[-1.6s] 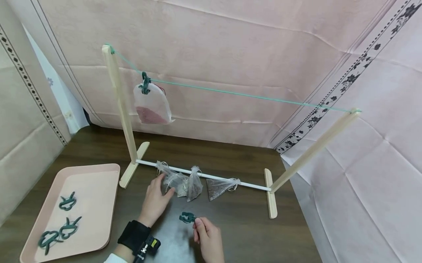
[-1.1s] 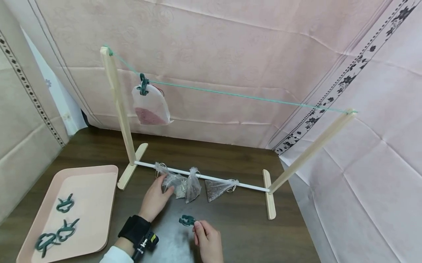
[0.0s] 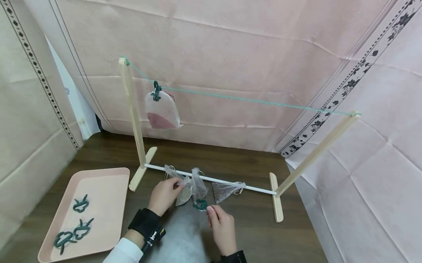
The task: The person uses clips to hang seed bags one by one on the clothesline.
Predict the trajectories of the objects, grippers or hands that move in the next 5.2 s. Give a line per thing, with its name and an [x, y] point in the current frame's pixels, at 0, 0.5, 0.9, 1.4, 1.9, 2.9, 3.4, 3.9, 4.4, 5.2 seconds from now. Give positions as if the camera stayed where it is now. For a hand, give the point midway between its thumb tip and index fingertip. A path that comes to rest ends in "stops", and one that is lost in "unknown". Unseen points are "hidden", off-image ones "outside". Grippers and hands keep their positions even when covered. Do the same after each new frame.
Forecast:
dark green plastic clip: [200, 205] [201, 184] [196, 170] [191, 146] [196, 124] [196, 100] [195, 94] [190, 96] [183, 98] [181, 103]
mesh bag of pale seeds: [185, 192] [182, 188] [180, 178] [183, 161] [180, 141] [179, 126] [179, 121] [177, 122] [172, 122] [172, 128]
left hand: [182, 186] [181, 178] [180, 163] [185, 143] [184, 121] [184, 102] [187, 98] [183, 99] [178, 100] [175, 108]
right hand: [206, 212] [207, 190] [201, 177] [199, 154] [203, 132] [204, 107] [203, 99] [194, 100] [187, 102] [185, 109]

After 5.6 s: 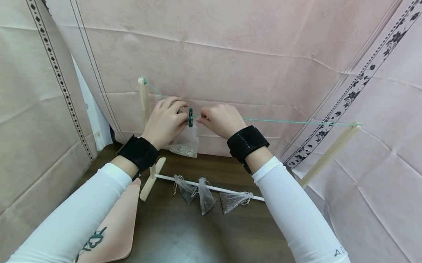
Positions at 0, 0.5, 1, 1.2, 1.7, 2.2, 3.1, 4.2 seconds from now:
mesh bag of pale seeds: [186, 142] [187, 141] [195, 139] stops
left hand: [185, 121] [185, 123] [192, 125] [195, 131] [190, 151] [183, 174] [157, 198] [135, 214]
right hand: [200, 121] [202, 126] [210, 142] [209, 153] [213, 171] [222, 190] [229, 209] [227, 222]

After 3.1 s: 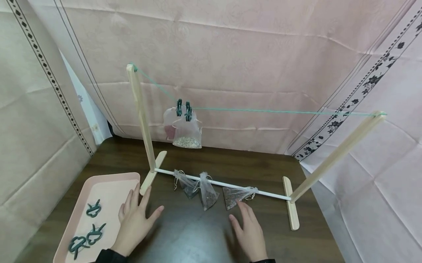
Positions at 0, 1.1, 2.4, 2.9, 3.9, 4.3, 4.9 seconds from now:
dark green plastic clip: [95, 235] [95, 235] hidden hidden hidden [166, 225] [195, 225]
left hand: [154, 196] [132, 213] [114, 235] [116, 238] [138, 224] [168, 218] [196, 221]
right hand: [232, 208] [230, 222] [232, 230] [232, 230] [214, 214] [203, 214] [198, 214]

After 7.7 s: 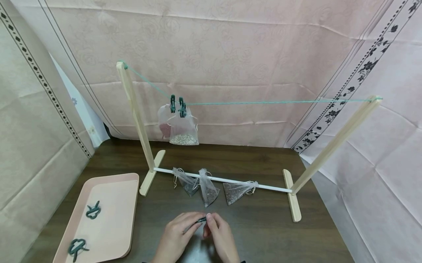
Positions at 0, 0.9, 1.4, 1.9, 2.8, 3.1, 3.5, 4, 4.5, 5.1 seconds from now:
dark green plastic clip: [202, 219] [204, 217] [204, 218] [202, 219] [208, 220] [206, 221] [208, 220] [218, 217] [225, 221] [240, 225]
left hand: [202, 220] [197, 219] [196, 220] [195, 220] [201, 217] [199, 218] [200, 218] [200, 194] [201, 180] [202, 174]
right hand: [205, 220] [211, 222] [210, 222] [209, 223] [213, 226] [212, 228] [212, 229] [222, 225] [230, 228] [244, 234]

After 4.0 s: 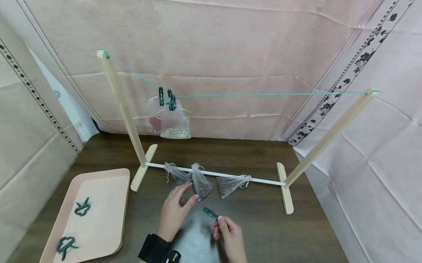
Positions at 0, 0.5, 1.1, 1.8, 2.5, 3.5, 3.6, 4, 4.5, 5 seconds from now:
dark green plastic clip: [211, 213] [217, 216] [233, 221] [237, 221] [242, 205] [245, 155] [243, 150] [228, 129] [220, 109] [211, 101]
mesh bag of dark brown seeds: [201, 183] [201, 183] [201, 183] [203, 184] [203, 185] [199, 161] [198, 158] [196, 154] [191, 134] [193, 129]
left hand: [193, 190] [193, 176] [195, 169] [196, 172] [197, 169] [200, 150] [200, 146] [198, 135] [196, 108] [197, 102]
right hand: [215, 221] [222, 224] [237, 229] [241, 229] [247, 214] [253, 165] [253, 160] [240, 141] [232, 115] [222, 107]

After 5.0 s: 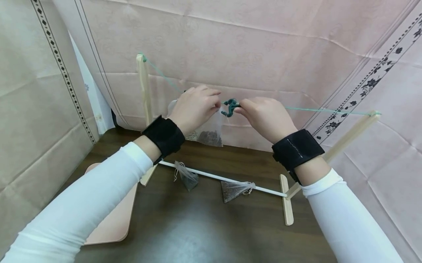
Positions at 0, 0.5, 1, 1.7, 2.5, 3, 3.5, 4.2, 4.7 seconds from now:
dark green plastic clip: [231, 107] [225, 100] [221, 102] [217, 107] [213, 116] [213, 114] stops
left hand: [217, 107] [217, 102] [216, 105] [212, 108] [206, 116] [208, 112] [203, 114] [192, 114] [179, 140]
right hand: [241, 113] [234, 105] [228, 106] [223, 110] [218, 123] [218, 121] [215, 117] [229, 148] [232, 174]

